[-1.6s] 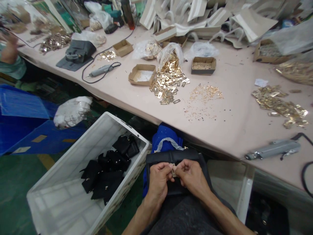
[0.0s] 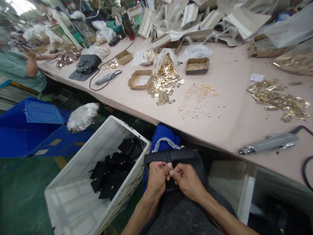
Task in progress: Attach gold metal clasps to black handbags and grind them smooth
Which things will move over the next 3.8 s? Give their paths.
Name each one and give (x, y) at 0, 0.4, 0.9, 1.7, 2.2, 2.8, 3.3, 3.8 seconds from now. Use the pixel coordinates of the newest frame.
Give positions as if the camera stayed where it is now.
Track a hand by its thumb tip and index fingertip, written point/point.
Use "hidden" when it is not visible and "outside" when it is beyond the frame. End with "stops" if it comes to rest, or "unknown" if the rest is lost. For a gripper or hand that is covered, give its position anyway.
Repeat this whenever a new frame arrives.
gold metal clasp: (172, 168) (174, 166) (173, 156) (171, 154) (171, 155) (171, 155) (171, 156) (173, 157)
left hand: (174, 162)/(171, 169) (176, 160)/(168, 169) (172, 157)/(172, 151) (171, 155)/(173, 155) (171, 156)/(173, 156) (169, 156)/(173, 157) (173, 160)/(174, 156) (173, 163)/(174, 155)
right hand: (170, 171)/(173, 179) (181, 175)/(170, 172) (175, 152)/(173, 157) (171, 154)/(170, 154) (172, 154)/(172, 155) (171, 154)/(172, 157) (172, 152)/(173, 155) (172, 152)/(173, 155)

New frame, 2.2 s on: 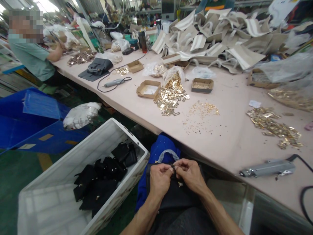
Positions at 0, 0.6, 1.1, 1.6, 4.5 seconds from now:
black handbag: (176, 188) (175, 188) (176, 188) (176, 190) (168, 173)
gold metal clasp: (173, 168) (172, 168) (172, 169) (175, 171) (164, 165)
left hand: (173, 169)/(174, 170) (170, 169)/(174, 171) (174, 174)/(175, 170) (175, 178)/(176, 169) (165, 167)/(168, 167)
right hand: (175, 167)/(174, 169) (173, 167)/(173, 170) (174, 165)/(174, 168) (175, 165)/(175, 168) (172, 122)/(172, 123)

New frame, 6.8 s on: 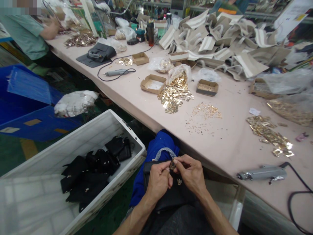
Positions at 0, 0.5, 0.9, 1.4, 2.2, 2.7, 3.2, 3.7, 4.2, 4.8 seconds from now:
right hand: (175, 160)/(173, 161) (176, 159)/(174, 161) (176, 160)/(174, 161) (176, 160)/(174, 162) (178, 162)/(176, 162) (177, 162)/(176, 161) (178, 162)/(174, 163) (178, 163)/(174, 162) (178, 164)/(172, 162) (178, 166)/(173, 164)

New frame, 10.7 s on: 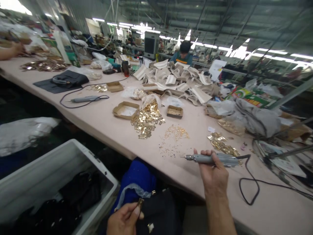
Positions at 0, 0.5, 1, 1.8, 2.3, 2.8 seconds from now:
gold metal clasp: hidden (143, 205) (143, 204) (142, 206) (142, 209) (143, 212)
grey corded electric screwdriver: (213, 159) (182, 184) (174, 184) (163, 193) (157, 201) (159, 209)
right hand: (214, 153)/(215, 153) (174, 181)/(179, 169) (165, 183)/(171, 171) (149, 198)/(153, 186) (134, 210)/(142, 191) (134, 223)/(141, 212)

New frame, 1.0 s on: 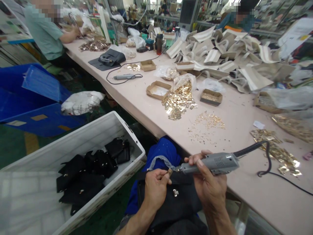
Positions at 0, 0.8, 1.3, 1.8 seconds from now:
grey corded electric screwdriver: (209, 164) (199, 167) (192, 171) (195, 178)
right hand: (199, 161)/(206, 152) (184, 167)/(188, 160) (171, 171)/(178, 160) (172, 180)/(177, 175)

